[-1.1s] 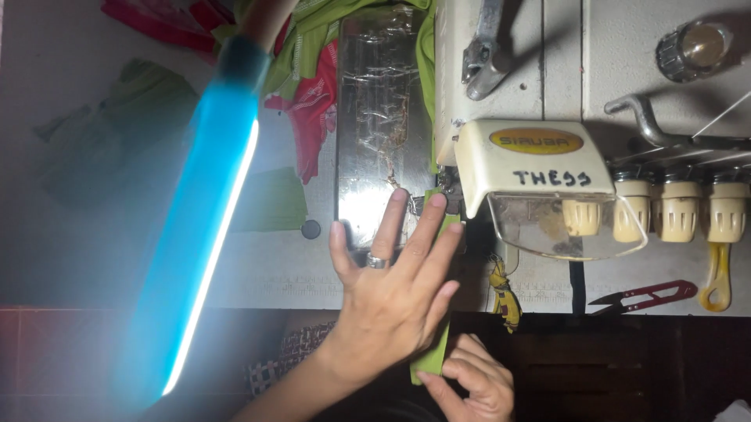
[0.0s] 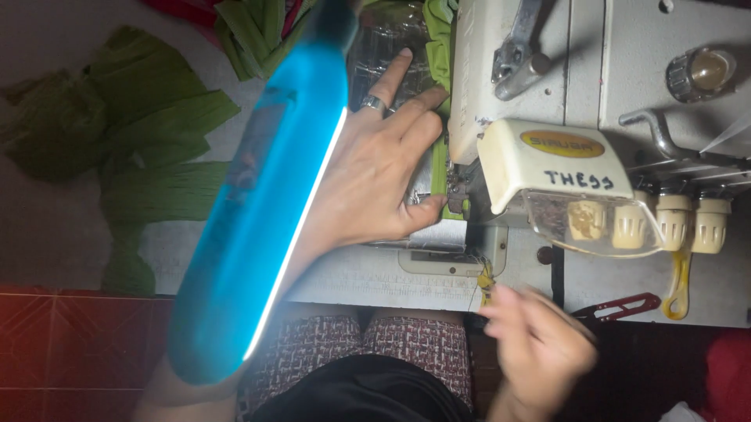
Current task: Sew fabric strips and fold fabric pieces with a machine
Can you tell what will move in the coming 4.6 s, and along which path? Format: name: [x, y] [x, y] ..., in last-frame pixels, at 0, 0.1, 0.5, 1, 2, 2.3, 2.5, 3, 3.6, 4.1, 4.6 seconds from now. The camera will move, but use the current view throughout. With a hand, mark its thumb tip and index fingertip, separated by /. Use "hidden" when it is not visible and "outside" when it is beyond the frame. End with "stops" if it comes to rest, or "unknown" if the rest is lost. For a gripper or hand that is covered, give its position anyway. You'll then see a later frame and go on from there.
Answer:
green fabric strip: [440, 158] [439, 148] outside [452, 84] stops
green fabric strip: [176, 190] [176, 190] [176, 190] [223, 202] [381, 296] [376, 303] [374, 303] [374, 301] [368, 302] [442, 291] [434, 296]
red thread snips: [618, 308] [618, 308] [618, 273] [663, 274] stops
left hand: [443, 200]/[433, 139] [440, 188]/[437, 115] [378, 26]/outside [286, 237]/[272, 232] [388, 349]/[370, 314] [311, 326]/[313, 326] [306, 318]/[306, 319] [311, 296]/[303, 301] [308, 300]/[308, 302] [489, 258]/[508, 231] [468, 243]/[487, 235]
right hand: [513, 280]/[494, 290] [602, 314]/[579, 313] [617, 276]/[628, 266] [563, 287]/[564, 286] [410, 343]/[426, 325] [423, 331]/[424, 327] [427, 326]/[427, 323] [419, 306]/[437, 321] [426, 325]/[429, 323] [428, 355]/[437, 354] [420, 358]/[434, 366]

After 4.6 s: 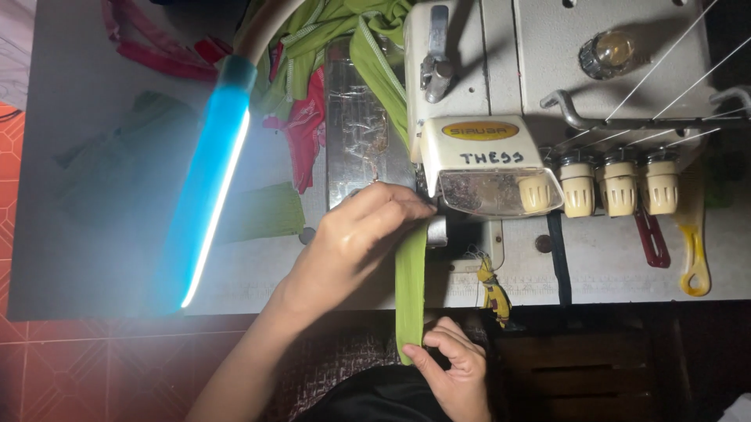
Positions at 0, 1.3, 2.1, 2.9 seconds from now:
green fabric strip: [411, 285] [429, 279] [428, 266] [407, 191]
left hand: [410, 224]/[422, 214] [427, 276]/[425, 228] [425, 277]/[424, 230] [408, 225]/[389, 196]
right hand: [403, 345]/[418, 351] [413, 350]/[422, 362] [416, 344]/[422, 358] [440, 225]/[433, 278]

